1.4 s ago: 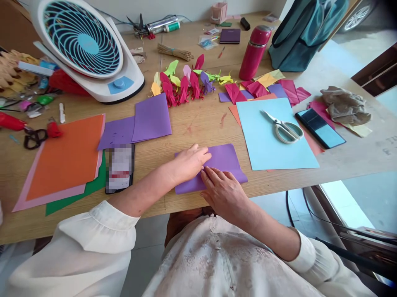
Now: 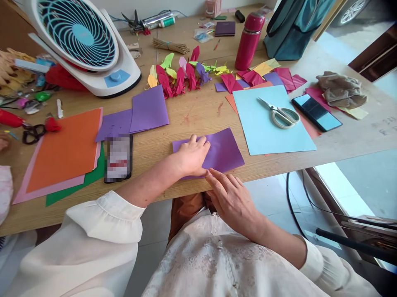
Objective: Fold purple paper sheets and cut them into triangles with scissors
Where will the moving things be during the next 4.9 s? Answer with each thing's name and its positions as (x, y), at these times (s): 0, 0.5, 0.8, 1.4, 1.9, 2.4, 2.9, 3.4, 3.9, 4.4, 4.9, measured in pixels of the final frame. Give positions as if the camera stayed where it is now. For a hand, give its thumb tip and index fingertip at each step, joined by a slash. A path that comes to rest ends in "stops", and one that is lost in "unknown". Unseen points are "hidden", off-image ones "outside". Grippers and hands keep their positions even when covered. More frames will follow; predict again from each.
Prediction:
folded purple paper sheet: (212, 153) (212, 153) (211, 155) (211, 155) (207, 157) (201, 155) (202, 158) (203, 159) (202, 159) (205, 158) (210, 174)
left hand: (208, 171)/(209, 148) (207, 171)/(209, 146) (210, 174)/(208, 147) (210, 174)/(208, 145) (210, 174)/(208, 145) (224, 199)/(218, 174) (223, 204)/(213, 176) (208, 205)/(194, 181) (194, 203)/(181, 185) (206, 197)/(198, 172) (194, 197)/(200, 186)
right hand: (213, 190)/(206, 178) (219, 193)/(206, 175) (219, 192)/(221, 170) (216, 200)/(218, 172) (211, 148)/(203, 135) (205, 154)/(202, 139) (204, 155)/(199, 142) (204, 155)/(199, 142) (204, 155)/(199, 142) (213, 157)/(208, 139) (233, 196)/(221, 187)

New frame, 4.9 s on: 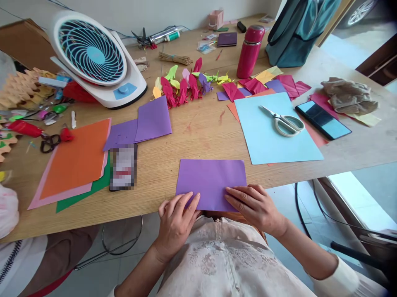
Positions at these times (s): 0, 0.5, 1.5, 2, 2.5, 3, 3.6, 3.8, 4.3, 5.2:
folded purple paper sheet: (211, 184) (203, 157) (211, 153) (212, 154) (220, 145) (202, 103) (209, 152) (207, 153) (201, 170) (206, 170)
white-handled scissors: (282, 121) (282, 121) (282, 121) (282, 121) (282, 121) (282, 121) (282, 121) (282, 121) (282, 120) (284, 194)
left hand: (196, 208)/(201, 196) (181, 168)/(184, 182) (193, 136)/(192, 137) (194, 143)/(194, 149) (195, 149)/(191, 164) (180, 134)/(188, 123) (212, 165)/(214, 152) (210, 166)/(212, 150) (211, 172)/(210, 153) (211, 198)/(212, 176)
right hand: (235, 207)/(222, 198) (251, 161)/(241, 139) (226, 157)/(225, 163) (229, 153)/(229, 162) (234, 149)/(232, 154) (244, 144)/(234, 147) (255, 160)/(247, 161) (262, 155)/(254, 155) (278, 124)/(280, 119) (286, 201)/(264, 191)

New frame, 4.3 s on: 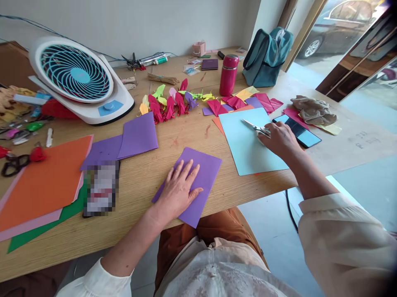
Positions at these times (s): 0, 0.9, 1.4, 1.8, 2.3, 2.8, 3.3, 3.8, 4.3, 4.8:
folded purple paper sheet: (189, 185) (193, 185) (193, 180) (194, 180) (197, 188) (198, 193) (198, 190) (197, 192) (196, 200) (193, 202)
white-handled scissors: (263, 132) (270, 206) (252, 248) (250, 251) (250, 248) (250, 249) (249, 250) (250, 257) (252, 264) (253, 266)
left hand: (199, 186)/(198, 166) (201, 215)/(200, 191) (195, 205)/(203, 183) (196, 206)/(202, 184) (201, 221)/(205, 200) (222, 219)/(229, 217) (224, 208)/(224, 215) (220, 212)/(221, 216) (226, 217)/(223, 221) (224, 219)/(219, 223)
right hand: (259, 136)/(261, 132) (273, 213)/(252, 203) (267, 246)/(237, 269) (261, 244)/(237, 272) (260, 238)/(238, 267) (259, 240)/(239, 264) (257, 246)/(236, 265) unknown

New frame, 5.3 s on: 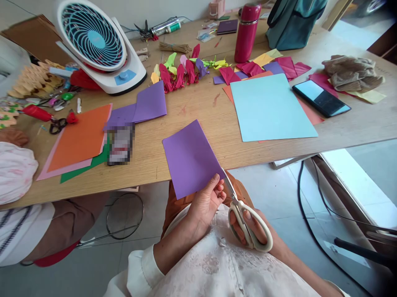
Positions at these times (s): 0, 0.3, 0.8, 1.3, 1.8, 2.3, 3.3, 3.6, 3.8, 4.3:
folded purple paper sheet: (192, 159) (194, 162) (193, 164) (194, 166) (193, 168) (194, 169) (193, 170) stops
white-handled scissors: (239, 209) (237, 207) (236, 206) (234, 204) (232, 202) stops
left hand: (218, 174)/(215, 180) (219, 177)/(216, 181) (221, 179)/(217, 185) (220, 183)/(218, 194) (220, 185)/(222, 195) (222, 188)/(224, 210) (208, 192)/(207, 200) (206, 193)/(202, 194) stops

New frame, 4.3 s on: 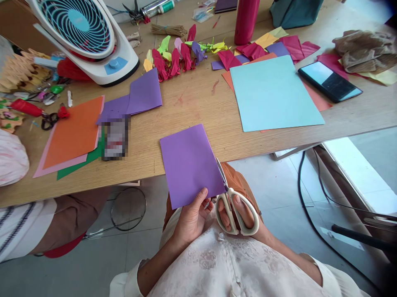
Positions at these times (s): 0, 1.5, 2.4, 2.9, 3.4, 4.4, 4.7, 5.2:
folded purple paper sheet: (192, 166) (191, 170) (191, 173) (191, 174) (183, 172) (151, 135) (197, 151) (202, 166)
white-handled scissors: (230, 196) (227, 196) (226, 192) (226, 192) (229, 207) (216, 131) (236, 120) (249, 146)
left hand: (207, 189)/(201, 189) (207, 195)/(204, 193) (206, 197)/(202, 195) (206, 197)/(203, 196) (193, 195)/(189, 189) (24, 151)/(127, 176) (168, 173)/(170, 165) (193, 183)/(192, 175)
right hand: (234, 194)/(220, 210) (232, 194)/(219, 212) (228, 190)/(224, 220) (230, 187)/(224, 219) (235, 208)/(221, 227) (196, 155)/(203, 140) (212, 135)/(219, 132) (227, 164)/(234, 160)

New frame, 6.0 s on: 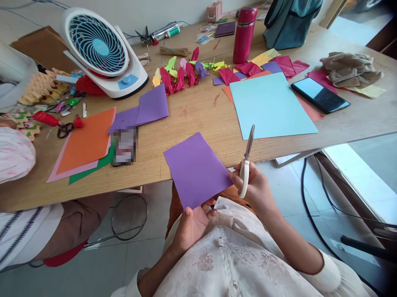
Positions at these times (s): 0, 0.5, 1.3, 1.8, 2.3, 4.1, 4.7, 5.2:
folded purple paper sheet: (197, 172) (196, 162) (192, 156) (192, 156) (192, 159) (193, 166) (192, 169) (193, 171)
white-handled scissors: (246, 163) (242, 168) (252, 208) (250, 206) (242, 205) hidden hidden (231, 200)
left hand: (187, 206)/(201, 189) (212, 181)/(207, 184) (204, 171)/(201, 176) (205, 171)/(201, 177) (213, 172)/(211, 178) (219, 179)/(215, 186) (219, 183)/(218, 196) (217, 186)/(220, 201)
right hand: (229, 173)/(236, 172) (225, 177)/(232, 174) (262, 208)/(244, 229) (259, 206)/(242, 227) (246, 200)/(233, 222) unknown

